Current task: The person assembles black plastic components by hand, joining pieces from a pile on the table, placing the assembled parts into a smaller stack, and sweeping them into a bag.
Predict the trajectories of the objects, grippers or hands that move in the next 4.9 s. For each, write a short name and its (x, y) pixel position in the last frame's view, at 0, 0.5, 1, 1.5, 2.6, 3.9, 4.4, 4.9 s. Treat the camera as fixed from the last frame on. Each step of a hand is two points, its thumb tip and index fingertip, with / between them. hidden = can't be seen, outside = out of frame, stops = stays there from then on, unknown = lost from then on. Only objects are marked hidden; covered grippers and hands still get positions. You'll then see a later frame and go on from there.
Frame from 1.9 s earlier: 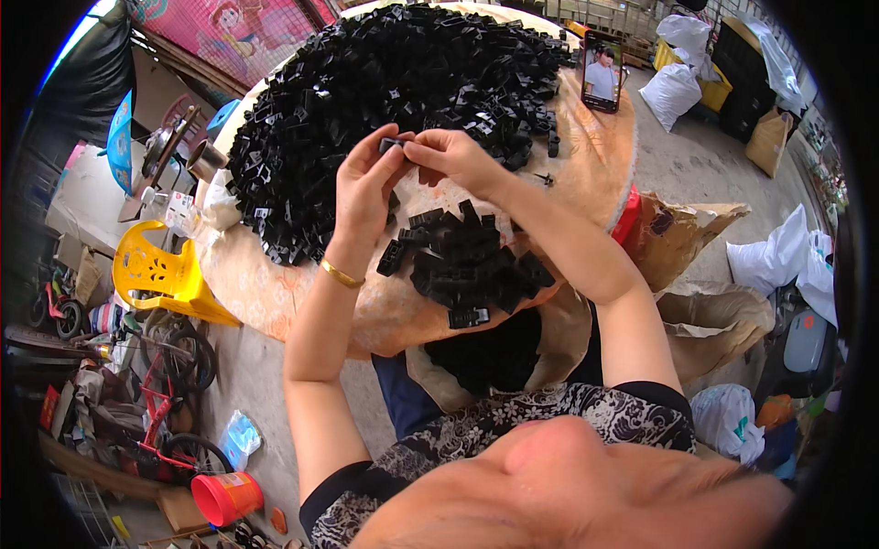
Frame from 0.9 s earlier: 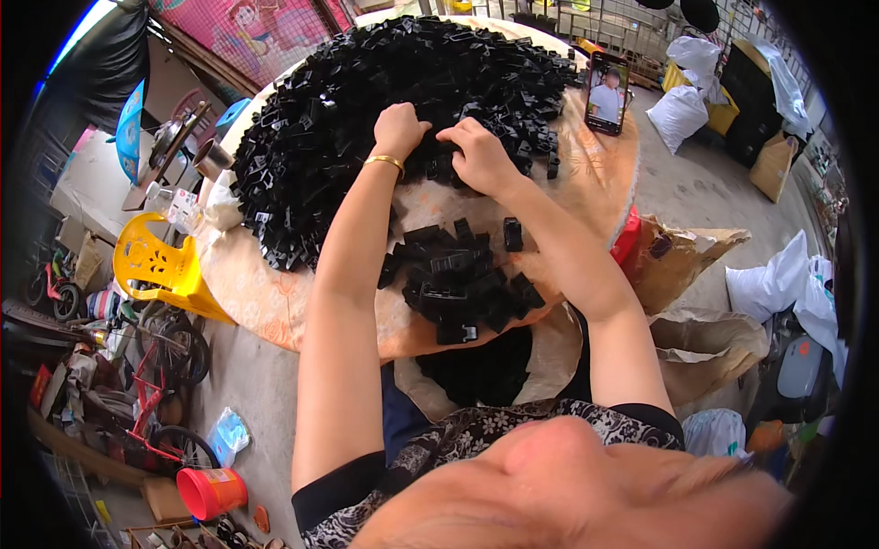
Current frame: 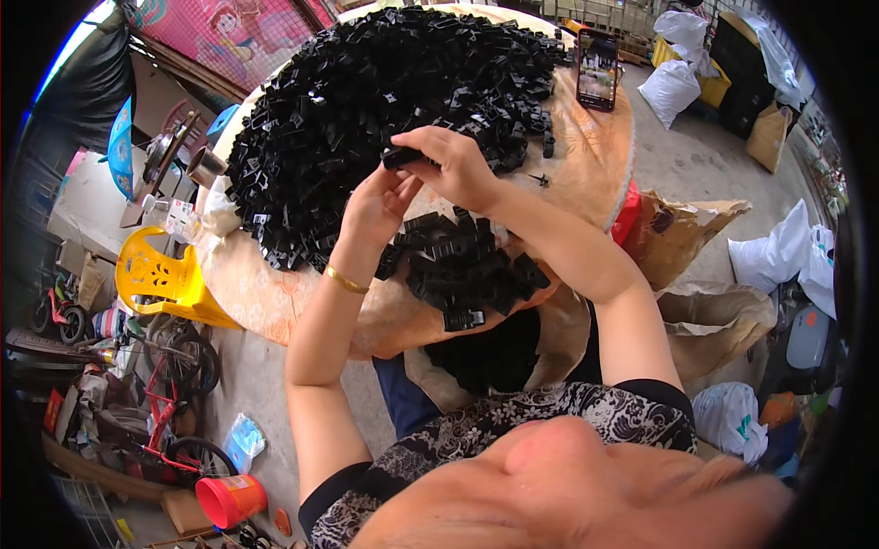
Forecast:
black plastic clip: (402, 155) (403, 159) (401, 180) (401, 178) hidden hidden hidden hidden
black plastic clip: hidden hidden hidden hidden hidden (451, 120) (418, 138) (456, 106)
left hand: (381, 158)/(399, 154) (376, 154)/(393, 147) (385, 158)/(403, 170) (385, 157)/(406, 170) (415, 176)/(419, 170) (400, 168)/(388, 140) (407, 158)/(399, 141) (395, 107)/(375, 98)
right hand: (409, 165)/(399, 140) (406, 169)/(396, 146) (415, 185)/(394, 164) (417, 182)/(400, 160) (448, 149)/(446, 121) (441, 126)/(440, 112) (426, 137)/(421, 127) (445, 109)/(451, 103)

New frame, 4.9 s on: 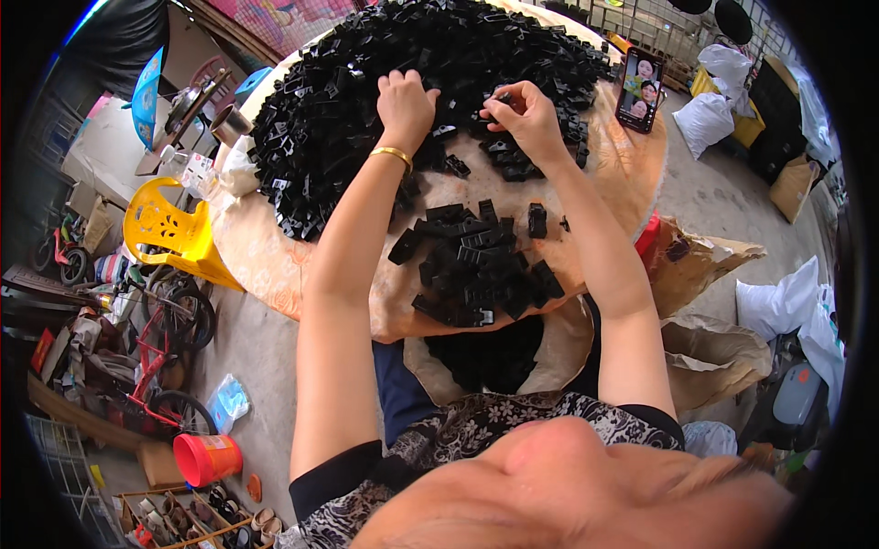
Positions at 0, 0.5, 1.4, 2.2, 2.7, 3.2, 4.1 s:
black plastic clip: (497, 102) (490, 100) (438, 141) (443, 169) hidden hidden hidden
black plastic insert: hidden (430, 91) (422, 139) hidden hidden hidden hidden
black plastic clip: hidden hidden hidden hidden (482, 114) (438, 133) (431, 161)
left hand: (434, 92)/(415, 81) (435, 97)/(428, 83) (423, 145)/(430, 126) (458, 183)/(468, 157) (433, 102)/(426, 82) (426, 137)/(423, 124) (435, 163)/(442, 159)
right hand: (487, 102)/(492, 97) (475, 107)/(482, 89) (440, 159)/(436, 138) (451, 153)/(459, 130) (472, 120)/(475, 96) (446, 144)/(437, 120) (435, 177)/(418, 126)

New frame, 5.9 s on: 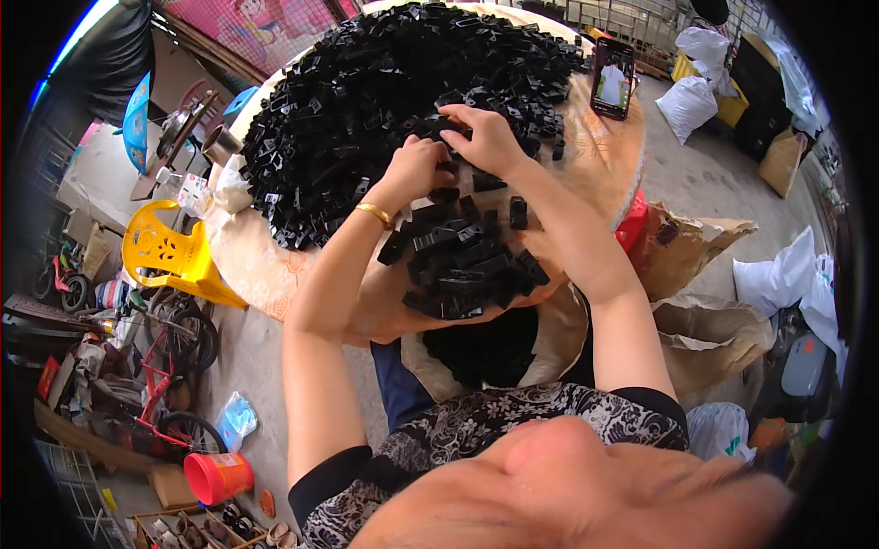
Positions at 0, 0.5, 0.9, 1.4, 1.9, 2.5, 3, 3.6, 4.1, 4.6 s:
black plastic clip: (455, 129) (416, 135) (415, 148) (413, 153) (409, 151) (447, 205) hidden hidden hidden hidden
black plastic insert: (446, 166) (400, 139) (401, 152) hidden hidden hidden hidden hidden hidden hidden
black plastic clip: hidden hidden hidden hidden hidden hidden hidden (429, 142) (409, 140) (460, 216)
left hand: (446, 173)/(441, 158) (421, 151)/(406, 124) (413, 163)/(405, 125) (412, 170)/(408, 124) (423, 158)/(412, 132) (454, 216)/(472, 184) (432, 184)/(453, 169) (430, 152)/(428, 136) (412, 141)/(414, 125) (464, 236)/(476, 208)
right hand: (448, 133)/(445, 108) (429, 151)/(421, 126) (427, 160)/(417, 131) (429, 164)/(416, 139) (434, 162)/(415, 143) (495, 72)/(482, 73) (462, 119)/(457, 115) (443, 139)/(436, 130) (425, 138)/(418, 128) (484, 102)/(486, 92)

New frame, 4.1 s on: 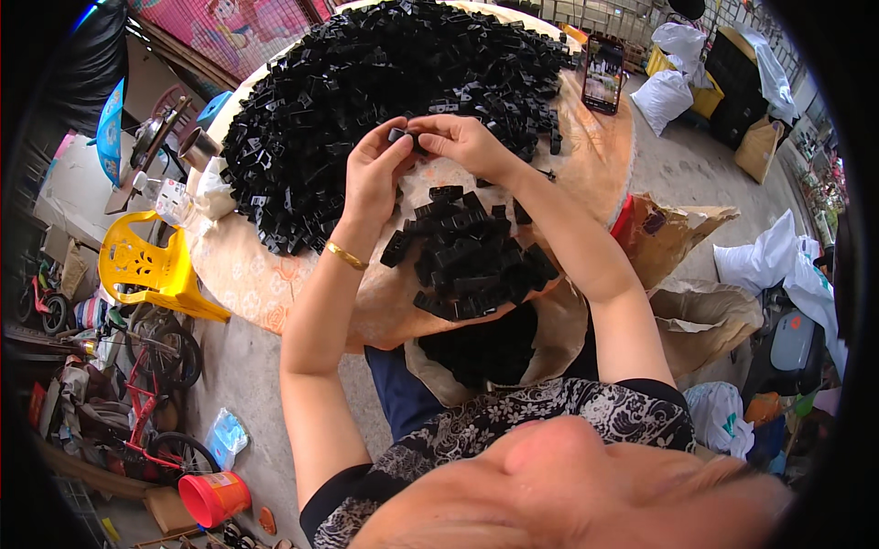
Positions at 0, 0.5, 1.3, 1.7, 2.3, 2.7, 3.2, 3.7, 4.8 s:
black plastic clip: (402, 136) (461, 212) hidden hidden hidden hidden hidden hidden hidden
black plastic clip: hidden hidden (464, 97) (407, 136) (410, 126) (407, 132) (461, 217) hidden hidden
left hand: (407, 137)/(407, 120) (468, 233)/(476, 204) (449, 137)/(441, 125) (391, 136)/(401, 130) (405, 136)/(402, 122) (403, 135)/(404, 115) (474, 238)/(479, 211) (435, 111)/(438, 94) (413, 160)/(405, 130)
right hand: (420, 133)/(410, 124) (475, 97)/(476, 88) (454, 106)/(459, 71) (413, 144)/(408, 119) (425, 140)/(419, 115) (419, 142)/(409, 119) (454, 138)/(444, 116) (450, 149)/(435, 144) (420, 151)/(413, 142)

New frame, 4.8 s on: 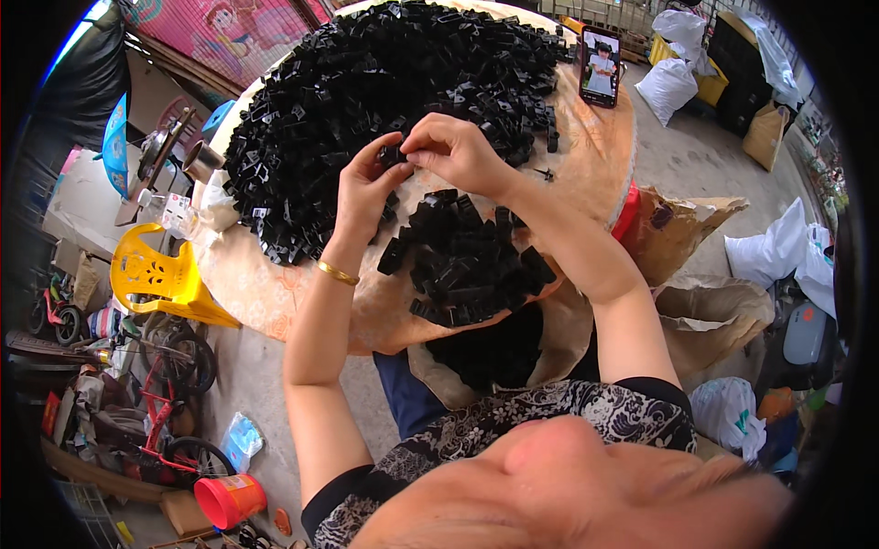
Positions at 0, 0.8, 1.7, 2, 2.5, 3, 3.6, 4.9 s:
small heap of assembled black plastic parts: (466, 262) (466, 262) (496, 304) (507, 331) (486, 350) stops
left hand: (409, 166)/(399, 137) (387, 148)/(385, 134) (509, 338)/(491, 274) (503, 354)/(516, 335) (480, 307)/(484, 291) (459, 213)/(435, 176) (428, 175)/(450, 170) (462, 364)/(463, 350)
right hand: (414, 157)/(406, 149) (415, 145)/(412, 116) (516, 334)/(506, 276) (534, 352)/(524, 324) (543, 231)/(543, 213) (497, 186)/(488, 162) (478, 195)/(475, 186) (561, 318)/(562, 301)

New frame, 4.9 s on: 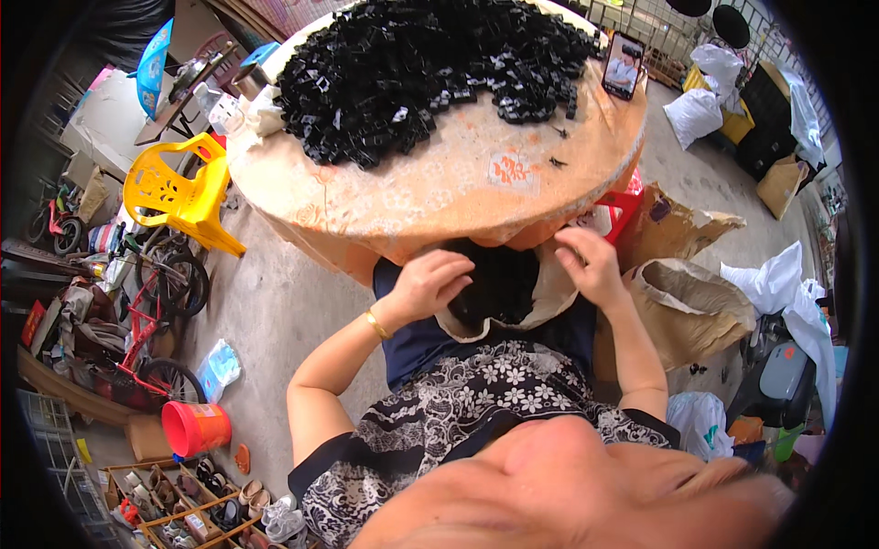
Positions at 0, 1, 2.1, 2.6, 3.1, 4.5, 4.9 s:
left hand: (465, 281)/(469, 265) (526, 199)/(537, 173) (533, 196)/(544, 168) (521, 166)/(527, 139) (484, 139)/(484, 135) (501, 142)/(502, 94) (461, 94)/(461, 83)
right hand: (559, 253)/(563, 237) (453, 106)/(456, 98) (434, 28)/(441, 33) (467, 49)/(467, 40) (508, 84)/(505, 79) (495, 80)/(489, 74) (487, 73)/(473, 68)

